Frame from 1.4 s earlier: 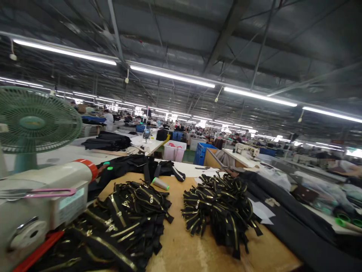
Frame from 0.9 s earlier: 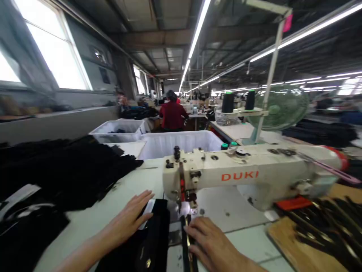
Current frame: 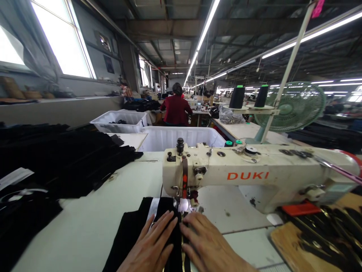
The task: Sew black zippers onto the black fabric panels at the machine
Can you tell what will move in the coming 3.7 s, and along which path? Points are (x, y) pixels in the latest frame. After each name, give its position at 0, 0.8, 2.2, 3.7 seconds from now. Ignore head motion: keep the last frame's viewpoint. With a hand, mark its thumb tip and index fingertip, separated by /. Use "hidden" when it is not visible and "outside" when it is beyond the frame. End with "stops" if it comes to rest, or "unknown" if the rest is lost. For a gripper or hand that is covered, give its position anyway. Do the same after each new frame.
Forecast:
black zipper with gold teeth: (183, 249) (183, 241) (182, 233) (198, 254)
black fabric panel with leather tab: (144, 238) (146, 236) (147, 227) (135, 253)
left hand: (168, 244)/(180, 220) (165, 243)/(180, 221) (165, 234)/(182, 212) outside/(164, 248)
right hand: (183, 247)/(179, 228) (189, 233)/(179, 216) (184, 223)/(178, 209) outside

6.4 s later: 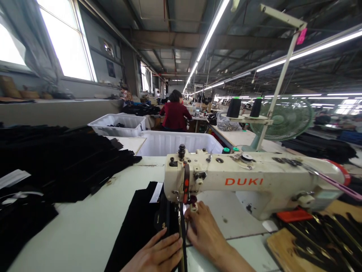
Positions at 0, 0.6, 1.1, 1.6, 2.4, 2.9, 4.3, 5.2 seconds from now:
black zipper with gold teeth: (182, 230) (183, 240) (178, 227) (187, 241) (180, 226) (180, 218) hidden hidden
black fabric panel with leather tab: (144, 227) (145, 231) (149, 233) (153, 234) (147, 215) (148, 210) (148, 207) hidden
left hand: (173, 264)/(188, 255) (179, 259)/(191, 257) unknown
right hand: (192, 223)/(185, 219) (189, 218)/(187, 218) (185, 212)/(185, 204) (191, 208)/(188, 199) (191, 230)/(178, 215) (189, 235)/(178, 225) unknown

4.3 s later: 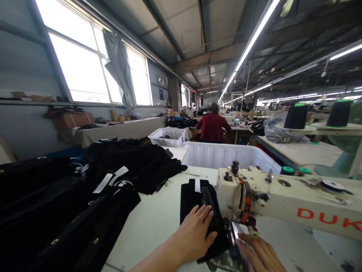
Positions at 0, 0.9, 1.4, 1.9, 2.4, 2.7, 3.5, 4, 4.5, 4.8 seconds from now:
black zipper with gold teeth: hidden hidden hidden (240, 271) outside (237, 269) (236, 259) (235, 257) (235, 254) (235, 253)
black fabric panel with leather tab: (201, 215) hidden hidden outside outside outside (279, 269) (277, 267) stops
plain black fabric panel: hidden (147, 170) (169, 209) (183, 228) (200, 254) (200, 244) (201, 240) (201, 237) stops
left hand: (217, 237)/(215, 215) (151, 170)/(150, 166) (176, 208)/(174, 213) unknown

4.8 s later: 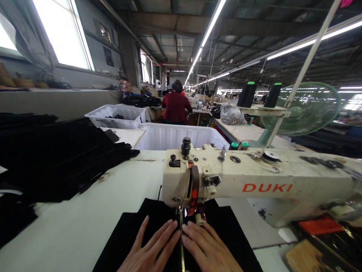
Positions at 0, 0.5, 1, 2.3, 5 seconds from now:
black zipper with gold teeth: (182, 242) (182, 240) (182, 241) (187, 260) outside
black fabric panel with leather tab: (221, 237) (220, 235) (218, 233) outside outside
plain black fabric panel: (141, 238) (140, 237) (138, 241) outside outside
left hand: (170, 258)/(180, 234) (166, 253)/(182, 226) (168, 255)/(184, 226) outside outside
right hand: (188, 257)/(182, 240) (192, 251)/(180, 230) (197, 251)/(178, 228) outside outside

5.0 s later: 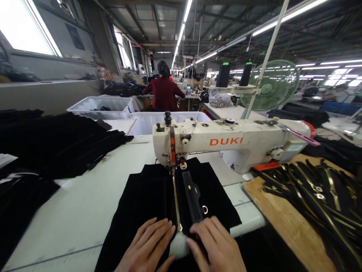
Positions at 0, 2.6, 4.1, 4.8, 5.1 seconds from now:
black zipper with gold teeth: (176, 202) (172, 176) (171, 175) (174, 173) (170, 172)
black fabric panel with leather tab: (206, 196) (197, 174) (198, 172) stops
plain black fabric panel: (141, 215) hidden (144, 173) stops
right hand: (192, 234)/(185, 228) (173, 184)/(174, 187) (178, 181)/(176, 171) (179, 176)/(177, 169) (176, 181)/(171, 180)

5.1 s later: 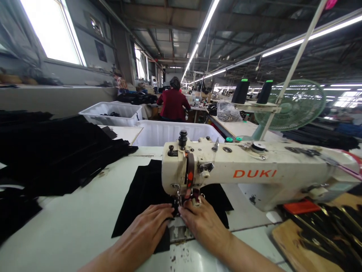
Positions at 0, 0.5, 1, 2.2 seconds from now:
black fabric panel with leather tab: (210, 202) (211, 203) (211, 203) (210, 194)
plain black fabric panel: (144, 202) (144, 202) (144, 202) (146, 192)
left hand: (166, 222)/(177, 218) (166, 217)/(174, 213) (166, 225)/(179, 222) (160, 217)/(179, 208)
right hand: (184, 215)/(178, 213) (185, 211)/(179, 212) (181, 210)/(180, 213) (186, 205)/(187, 208)

